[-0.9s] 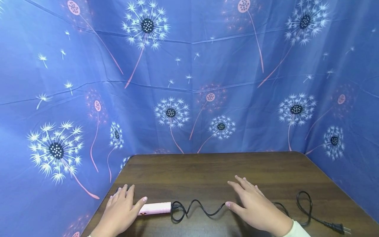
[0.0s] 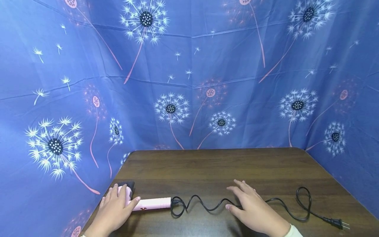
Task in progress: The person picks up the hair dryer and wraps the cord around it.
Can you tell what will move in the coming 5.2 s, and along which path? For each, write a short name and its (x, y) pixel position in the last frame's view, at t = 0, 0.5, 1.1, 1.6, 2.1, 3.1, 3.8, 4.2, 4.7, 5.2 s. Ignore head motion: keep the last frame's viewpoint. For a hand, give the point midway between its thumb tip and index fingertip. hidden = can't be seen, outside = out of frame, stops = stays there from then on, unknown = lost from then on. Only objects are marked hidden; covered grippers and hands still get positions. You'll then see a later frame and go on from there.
pink hair dryer with black cord: (139, 205) (139, 205) (139, 205) (135, 205) (133, 205) (132, 206) (138, 201) (142, 198) (151, 196) (160, 196)
left hand: (134, 192) (131, 195) (129, 194) (128, 193) (122, 198) (123, 198) (132, 194) (138, 191) (146, 189) (157, 187)
right hand: (230, 200) (229, 203) (229, 205) (230, 206) (229, 208) (230, 209) (231, 211) (229, 208) (218, 203) (211, 200)

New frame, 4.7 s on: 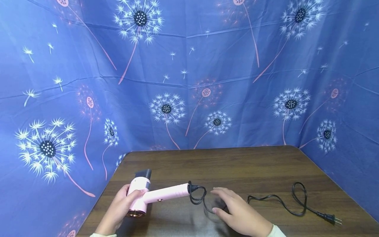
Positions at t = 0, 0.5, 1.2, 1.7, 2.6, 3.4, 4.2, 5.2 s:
pink hair dryer with black cord: (147, 197) (157, 196) (169, 192) (179, 195) (169, 170) (166, 167) (168, 158) (169, 156)
left hand: (143, 190) (154, 187) (168, 185) (177, 187) (164, 157) (155, 148) (152, 145) (153, 142)
right hand: (215, 202) (208, 199) (218, 200) (219, 195) (222, 175) (231, 169) (236, 163) (218, 193)

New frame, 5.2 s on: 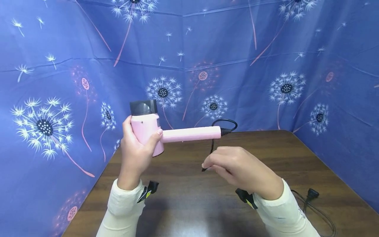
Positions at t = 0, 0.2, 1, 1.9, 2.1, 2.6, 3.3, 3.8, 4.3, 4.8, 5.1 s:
pink hair dryer with black cord: (166, 136) (161, 134) (166, 141) (167, 154) (168, 154) (162, 147) (149, 137) (144, 131) (137, 128) (142, 132) (144, 134)
left hand: (150, 123) (143, 122) (154, 124) (160, 133) (160, 133) (151, 127) (136, 123) (128, 120) (120, 119) (126, 120) (129, 121)
right hand: (212, 169) (210, 177) (226, 169) (249, 127) (246, 126) (224, 137) (212, 152) (209, 157) (212, 164) (219, 165) (221, 163)

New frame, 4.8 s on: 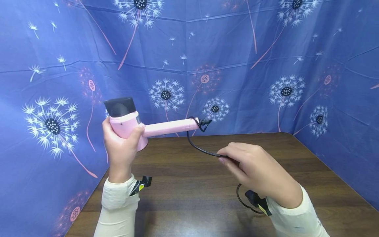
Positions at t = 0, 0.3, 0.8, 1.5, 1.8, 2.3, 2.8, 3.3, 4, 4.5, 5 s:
pink hair dryer with black cord: (147, 131) (150, 133) (154, 136) (163, 141) (165, 143) (167, 146) (168, 149) (168, 150) (167, 151) (166, 148) (164, 144)
left hand: (132, 119) (135, 120) (141, 122) (150, 125) (153, 125) (156, 127) (159, 129) (159, 129) (159, 129) (158, 127) (156, 126)
right hand: (223, 161) (226, 158) (231, 152) (234, 149) (234, 147) (233, 146) (234, 145) (233, 145) (226, 146) (222, 148) (220, 151)

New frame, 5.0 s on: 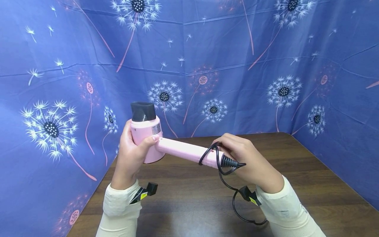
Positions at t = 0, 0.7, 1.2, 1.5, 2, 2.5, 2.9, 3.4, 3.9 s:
pink hair dryer with black cord: (163, 145) (160, 140) (157, 135) (156, 134) (157, 135) (159, 136) (161, 138) (163, 142) (169, 148)
left hand: (154, 127) (150, 124) (145, 123) (144, 122) (143, 122) (145, 122) (147, 123) (150, 126) (159, 129)
right hand: (219, 151) (207, 173) (209, 186) (210, 186) (213, 184) (215, 182) (215, 181) (216, 177) (220, 169)

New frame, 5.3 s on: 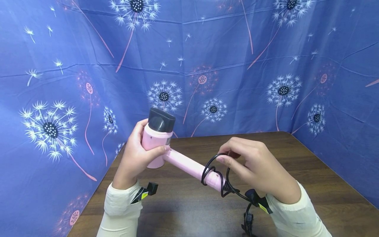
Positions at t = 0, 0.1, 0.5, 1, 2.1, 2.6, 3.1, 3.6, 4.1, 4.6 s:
pink hair dryer with black cord: (171, 156) (171, 156) (171, 157) (170, 157) (160, 141) (153, 134) (147, 131) (145, 130) (148, 131) (143, 130)
left hand: (164, 134) (164, 134) (164, 134) (164, 133) (150, 124) (141, 121) (133, 119) (131, 119) (133, 120) (128, 120)
right hand: (222, 160) (223, 160) (222, 158) (219, 159) (207, 172) (206, 172) (207, 177) (199, 190) (190, 184) (197, 172)

